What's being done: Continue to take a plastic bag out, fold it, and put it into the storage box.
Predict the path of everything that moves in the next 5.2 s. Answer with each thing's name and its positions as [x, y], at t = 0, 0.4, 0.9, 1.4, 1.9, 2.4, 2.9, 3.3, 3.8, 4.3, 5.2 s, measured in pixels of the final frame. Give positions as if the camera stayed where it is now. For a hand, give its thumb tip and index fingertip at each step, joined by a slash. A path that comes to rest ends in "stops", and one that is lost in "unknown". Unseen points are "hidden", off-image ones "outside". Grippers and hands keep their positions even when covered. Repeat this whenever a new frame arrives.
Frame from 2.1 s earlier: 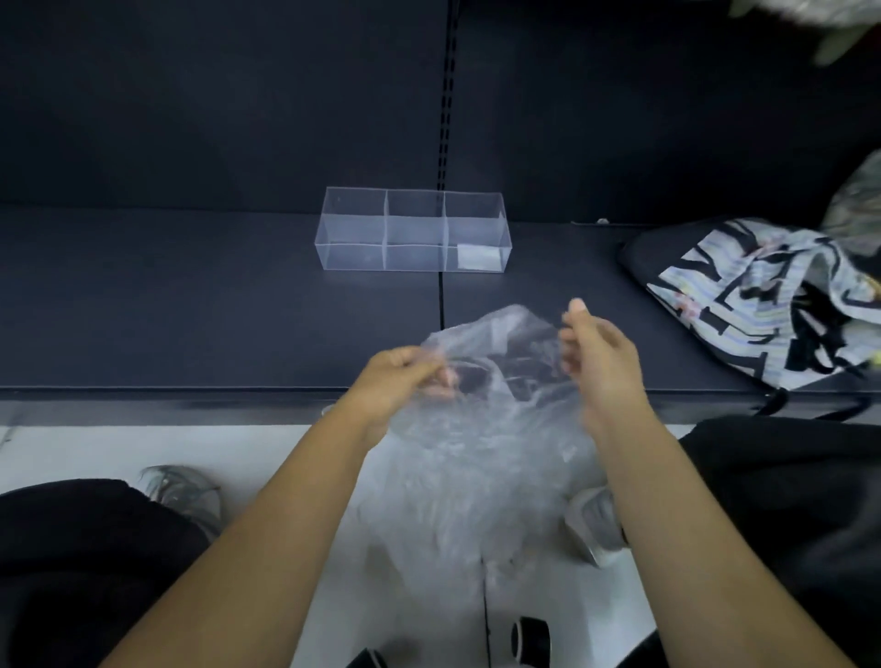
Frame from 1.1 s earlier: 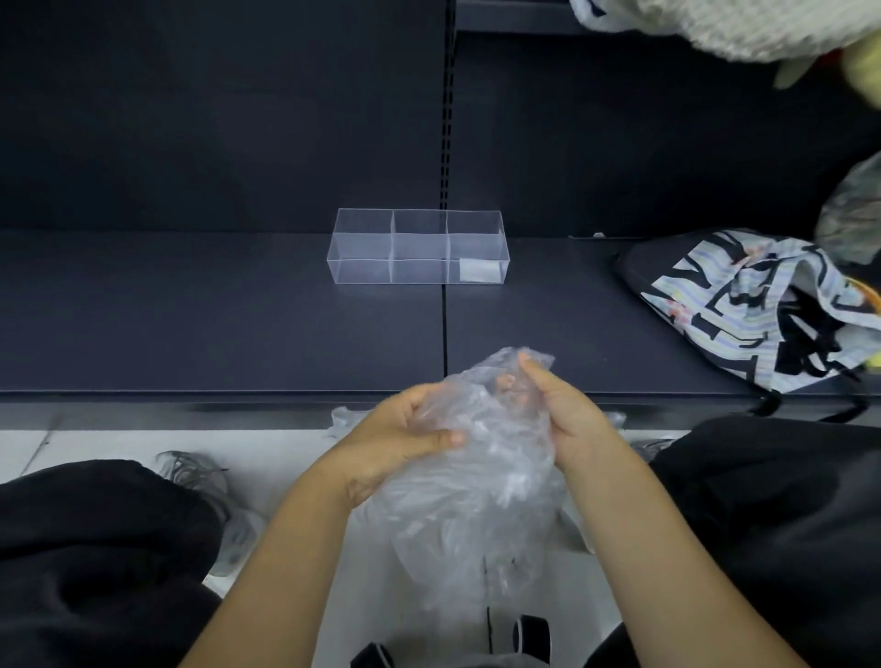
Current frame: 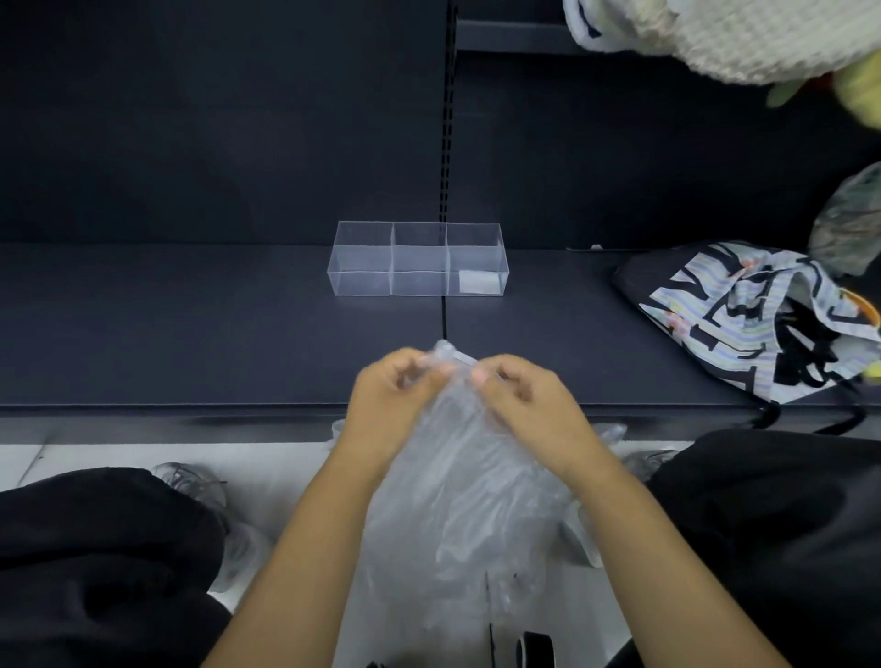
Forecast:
clear plastic bag: [447, 461] [428, 439] [409, 460] [423, 458] [437, 450] [463, 450] [459, 427] [459, 374] [436, 369] [430, 353] [430, 359]
left hand: [454, 363]/[451, 370] [352, 337]/[354, 363] [354, 337]/[361, 359] [344, 346]/[355, 357] [335, 368]/[338, 391] [479, 369]/[475, 352] [471, 335]/[469, 322] [436, 306]/[436, 315] [371, 308]/[372, 319] [356, 328]/[363, 347] [374, 388]/[364, 403]
right hand: [461, 376]/[466, 387] [550, 336]/[532, 375] [473, 416]/[473, 399] [490, 404]/[504, 401] [531, 349]/[506, 369] [466, 374]/[465, 387] [465, 344]/[473, 364] [454, 329]/[460, 334] [521, 314]/[519, 317] [512, 336]/[503, 352] [562, 394]/[569, 403]

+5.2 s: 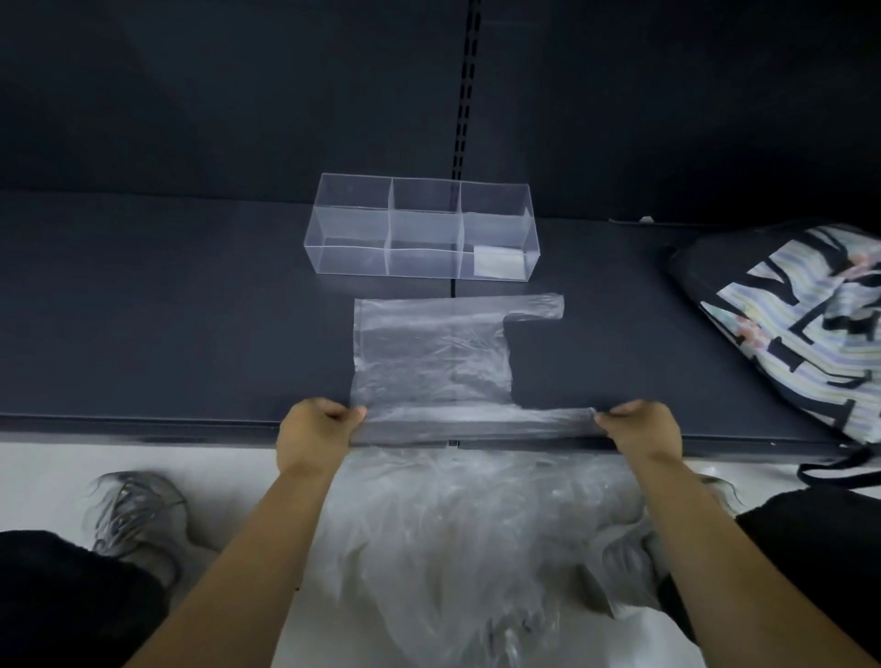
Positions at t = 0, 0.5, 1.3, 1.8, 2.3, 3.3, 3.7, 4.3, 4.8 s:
clear plastic bag: [434, 368] [422, 362] [430, 366] [442, 372] [447, 361] [458, 355] stops
left hand: [361, 405]/[348, 422] [395, 343]/[371, 306] [393, 455]/[395, 420] [381, 417]/[380, 424] [370, 332]/[367, 357] [407, 370]/[405, 317] [419, 379]/[391, 311] [473, 405]/[463, 354] [454, 379]/[462, 377]
right hand: [598, 418]/[607, 433] [412, 342]/[429, 307] [468, 461]/[466, 425] [508, 393]/[512, 393] [576, 354]/[571, 346] [382, 333]/[396, 303] [523, 352]/[546, 318] [516, 385]/[513, 393] [483, 403]/[484, 357]

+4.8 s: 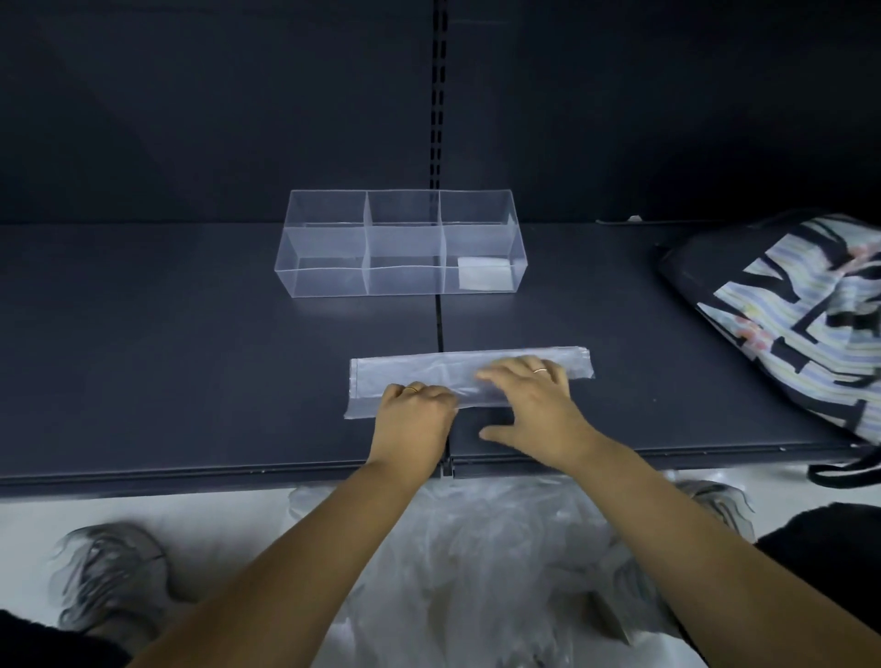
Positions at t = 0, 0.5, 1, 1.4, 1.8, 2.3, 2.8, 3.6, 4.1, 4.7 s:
clear plastic bag: [452, 379] [449, 373] [452, 373] [460, 373] [462, 374] [479, 398] [444, 378] [442, 390] [440, 372] [430, 372]
left hand: [445, 404]/[454, 400] [347, 374]/[352, 384] [446, 417]/[418, 365] [450, 413]/[419, 375] [448, 414]/[418, 369] [580, 437]/[554, 383] [466, 382]/[480, 387] [496, 462]/[471, 401] [436, 372]/[437, 405] [400, 362]/[392, 337]
right hand: [478, 429]/[475, 378] [502, 363]/[504, 378] [473, 381]/[462, 340] [559, 371]/[567, 337] [567, 362]/[569, 367] [577, 405]/[585, 407] [492, 395]/[490, 404] [492, 409]/[492, 407] [466, 393]/[456, 361] [449, 368]/[449, 364]

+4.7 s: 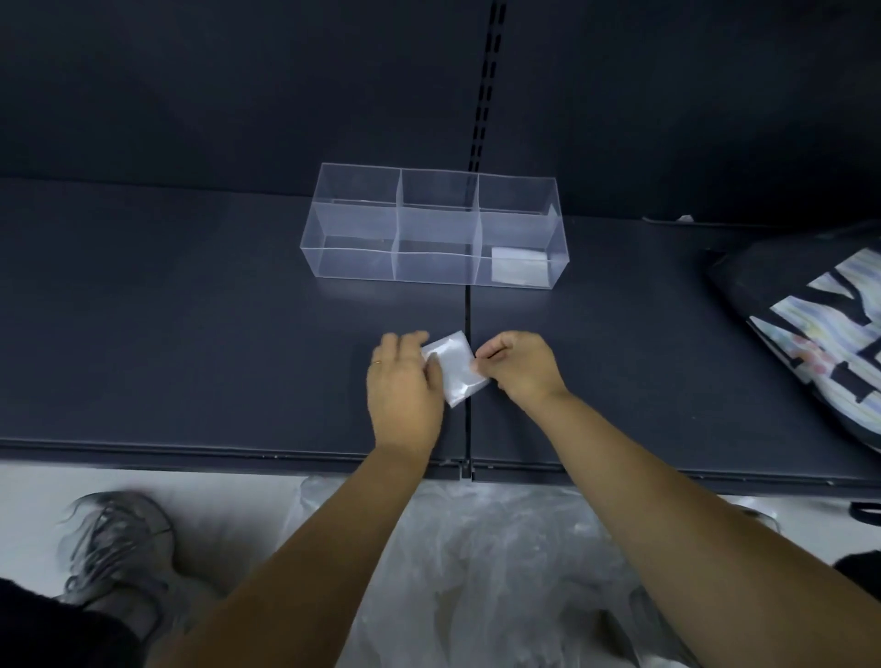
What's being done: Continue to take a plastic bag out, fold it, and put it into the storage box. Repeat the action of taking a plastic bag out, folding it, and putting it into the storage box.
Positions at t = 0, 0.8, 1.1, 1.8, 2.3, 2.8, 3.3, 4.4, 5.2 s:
clear plastic bag: [456, 368] [451, 366] [455, 355] [515, 256] [504, 251] [517, 260] stops
clear plastic bag: hidden hidden hidden hidden hidden hidden [480, 568] [515, 546] [545, 594]
left hand: [426, 355]/[419, 328] [464, 388]/[407, 334] [463, 397]/[406, 341] [457, 392]/[409, 357] [454, 387]/[408, 348] [452, 393]/[407, 343] [483, 475]/[460, 428] [445, 416]/[432, 398] [513, 466]/[518, 489]
right hand: [475, 365]/[477, 361] [475, 371]/[489, 370] [479, 347]/[482, 342] [544, 240]/[536, 232] [488, 249]/[509, 277] [481, 494]/[494, 511] [505, 474]/[500, 490] [575, 477]/[602, 537] [617, 528]/[592, 405]

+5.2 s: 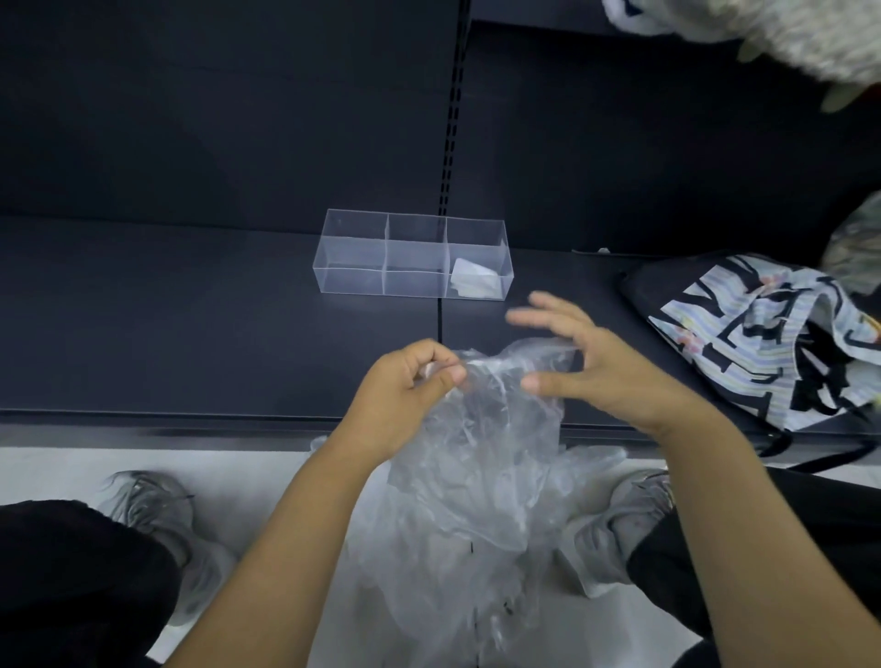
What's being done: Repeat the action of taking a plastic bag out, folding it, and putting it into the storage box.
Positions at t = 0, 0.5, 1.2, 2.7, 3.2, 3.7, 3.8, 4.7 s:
clear plastic bag: [482, 441] [467, 432] [430, 382] [410, 363] [422, 366] [424, 372] [423, 371] [415, 373]
left hand: [461, 367]/[465, 380] [391, 352]/[387, 368] [380, 318]/[383, 328] [360, 355]/[355, 377] [361, 408]/[355, 421] [360, 411]/[354, 422] [348, 395]/[337, 385] [389, 349]/[375, 321]
right hand: [515, 385]/[503, 326] [548, 348]/[565, 382] [501, 329]/[503, 327] [465, 385]/[461, 384] [536, 403]/[545, 398] [561, 407]/[574, 408] [550, 392]/[572, 373] [426, 342]/[443, 311]

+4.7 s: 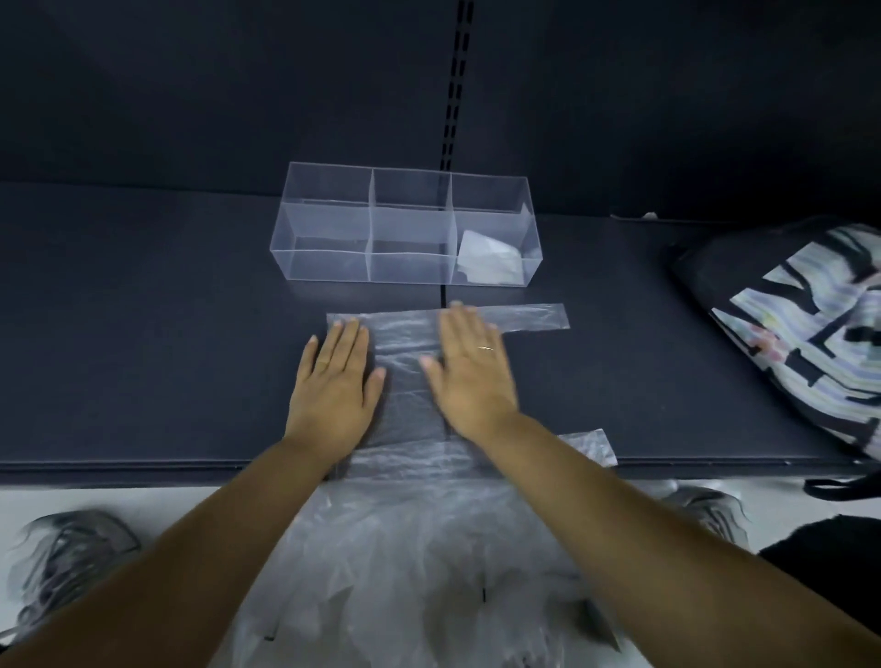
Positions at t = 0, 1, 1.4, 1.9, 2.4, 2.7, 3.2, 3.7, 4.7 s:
clear plastic bag: [413, 393] [416, 399] [420, 392] [413, 366] [416, 362] [417, 361] [423, 363] [418, 359] [422, 353]
left hand: [378, 363]/[359, 322] [421, 507]/[419, 450] [358, 437]/[364, 439] [320, 345]/[318, 358] [323, 342]/[305, 338] [377, 385]/[351, 333] [389, 394]/[348, 335] [438, 419]/[422, 358] [327, 357]/[327, 372]
right hand: [427, 351]/[448, 307] [498, 481]/[498, 479] [560, 429]/[561, 427] [542, 322]/[545, 310] [539, 315]/[540, 308] [503, 325]/[497, 300] [488, 343]/[505, 305] [496, 392]/[495, 392] [479, 344]/[483, 356]

